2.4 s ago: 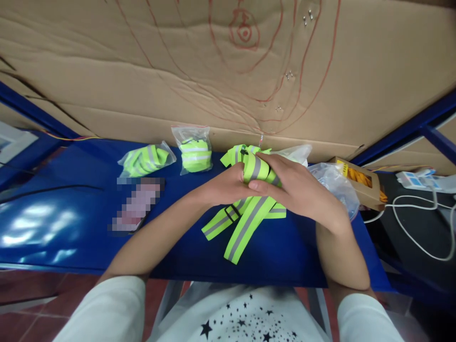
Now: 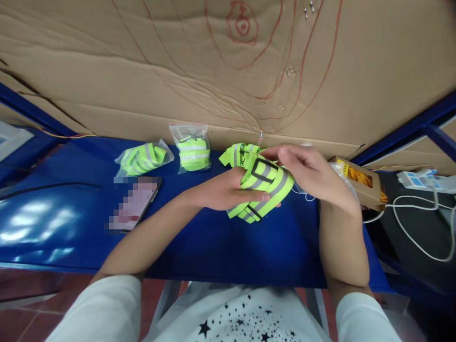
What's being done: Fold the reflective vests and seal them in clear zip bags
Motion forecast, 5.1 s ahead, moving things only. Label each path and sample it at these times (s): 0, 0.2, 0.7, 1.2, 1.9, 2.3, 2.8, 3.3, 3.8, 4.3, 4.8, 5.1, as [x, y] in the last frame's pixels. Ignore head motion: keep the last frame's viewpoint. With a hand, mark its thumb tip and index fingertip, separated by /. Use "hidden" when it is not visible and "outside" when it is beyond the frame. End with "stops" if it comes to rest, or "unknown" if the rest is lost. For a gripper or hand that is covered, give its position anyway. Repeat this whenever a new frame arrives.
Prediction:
neon reflective strap vest: [264, 187] [255, 181] [250, 182] [264, 167] [250, 180] [253, 193] [259, 180] [259, 169] [267, 169] [273, 167] [266, 170] [261, 166]
left hand: [271, 199]/[279, 203] [267, 195]/[269, 193] [266, 195]/[269, 188] [261, 210]/[269, 202] [265, 203]/[260, 198] [271, 199]/[273, 189] [275, 194]/[278, 183] [267, 198]/[275, 178] [269, 200]/[266, 194] [260, 194]/[252, 197] [261, 196]/[257, 189] [263, 185]/[258, 183]
right hand: [270, 156]/[260, 162] [244, 182]/[247, 156] [242, 171]/[247, 151] [261, 154]/[270, 129] [236, 189]/[241, 151] [246, 169]/[252, 152] [251, 164]/[255, 142] [247, 166]/[255, 125] [260, 161]/[263, 141] [272, 151]/[278, 157] [275, 133]/[253, 153] [270, 144]/[260, 150]

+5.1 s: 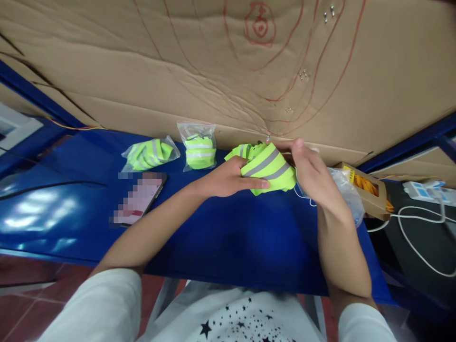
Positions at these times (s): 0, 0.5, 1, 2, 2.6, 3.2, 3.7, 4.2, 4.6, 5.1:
neon reflective strap vest: [269, 168] [275, 164] [293, 146] [229, 125] [257, 209] [258, 216] [252, 207] [247, 203] [246, 196] [248, 194]
clear zip bag: [310, 154] [310, 154] [310, 154] [310, 154] [293, 163] [258, 174] [261, 173] [264, 172] [258, 164] [253, 160]
left hand: [271, 187]/[265, 185] [271, 192]/[263, 197] [267, 161]/[260, 141] [241, 140]/[236, 128] [257, 222]/[258, 202] [254, 233]/[262, 212] [254, 214]/[255, 197] [252, 209]/[251, 189] [249, 196]/[248, 184] [248, 198]/[246, 182]
right hand: [282, 147]/[269, 152] [260, 162]/[269, 151] [286, 140]/[291, 129] [319, 138]/[314, 119] [278, 183]/[277, 180] [267, 200]/[264, 200] [271, 201]/[267, 201] [263, 207]/[258, 201] [263, 208]/[254, 203] [252, 208]/[256, 194]

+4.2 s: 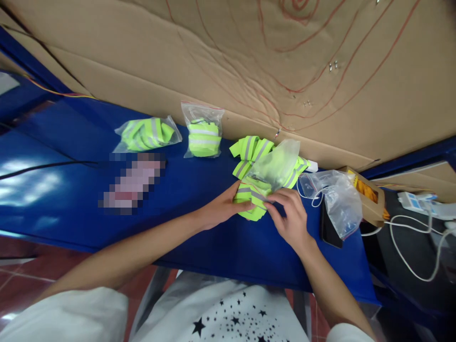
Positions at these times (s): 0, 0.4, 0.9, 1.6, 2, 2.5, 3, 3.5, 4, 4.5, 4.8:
neon reflective strap vest: [252, 199] [252, 192] [255, 189] [252, 194] [254, 196] [244, 182] [234, 183] [237, 224] [232, 236] [234, 244] [234, 243]
clear zip bag: [274, 168] [269, 159] [264, 154] [245, 164] [248, 157] [233, 158] [240, 182] [242, 221] [241, 232] [242, 239] [240, 239]
left hand: [258, 206]/[257, 185] [256, 192]/[254, 179] [256, 194]/[253, 177] [261, 204]/[261, 185] [260, 201]/[258, 184] [255, 188]/[258, 183] [262, 198]/[272, 206] [256, 219]/[261, 186] [255, 229]/[262, 184] [259, 242]/[265, 193] [260, 239]/[266, 198]
right hand: [269, 205]/[266, 198] [269, 206]/[261, 200] [258, 205]/[263, 190] [261, 203]/[261, 193] [264, 203]/[262, 193] [252, 209]/[263, 188] [254, 197]/[248, 189] [259, 225]/[247, 218] [268, 212]/[263, 203] [258, 219]/[259, 214] [270, 207]/[267, 207]

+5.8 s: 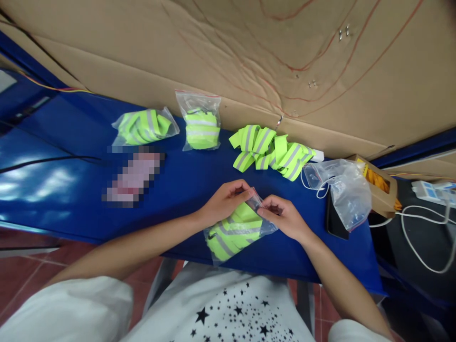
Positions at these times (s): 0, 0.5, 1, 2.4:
neon reflective strap vest: [234, 232] [239, 210] [244, 220] [249, 238]
clear zip bag: [239, 227] [240, 205] [245, 214] [247, 233]
left hand: [257, 191]/[254, 198] [243, 169]/[237, 175] [256, 193]/[255, 184] [266, 212]/[266, 201]
right hand: [257, 210]/[260, 213] [274, 191]/[271, 197] [274, 192]/[276, 197] [265, 209]/[268, 210]

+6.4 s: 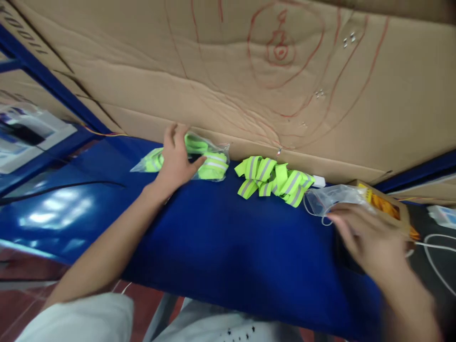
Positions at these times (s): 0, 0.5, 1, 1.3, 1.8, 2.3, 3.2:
neon reflective strap vest: [293, 184] [293, 184] [293, 184] [285, 182] [284, 230] [268, 232] [269, 224]
left hand: [210, 158]/[191, 126] [251, 229]/[262, 216] [249, 230]/[259, 217] [254, 213]/[260, 206] [265, 250]/[271, 214] [237, 274]/[248, 254] [252, 234]/[255, 235]

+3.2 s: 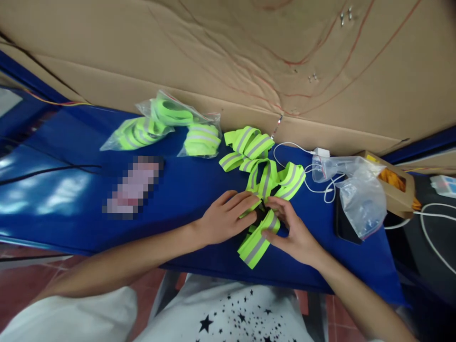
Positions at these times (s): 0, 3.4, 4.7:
neon reflective strap vest: [269, 204] [269, 176] [250, 180]
left hand: [250, 214]/[253, 215] [103, 9]/outside [260, 155]/[273, 135]
right hand: [263, 232]/[268, 202] outside [279, 158]/[278, 121]

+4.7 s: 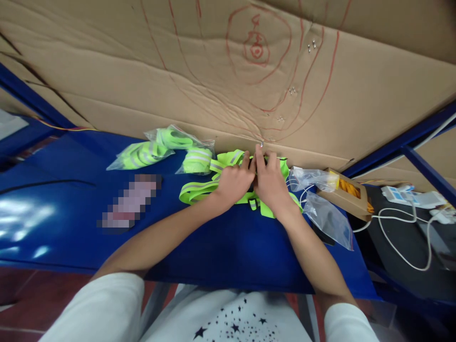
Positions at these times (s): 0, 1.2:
neon reflective strap vest: [239, 190] [275, 168]
right hand: [260, 172]/[258, 145] [304, 150]/[286, 157]

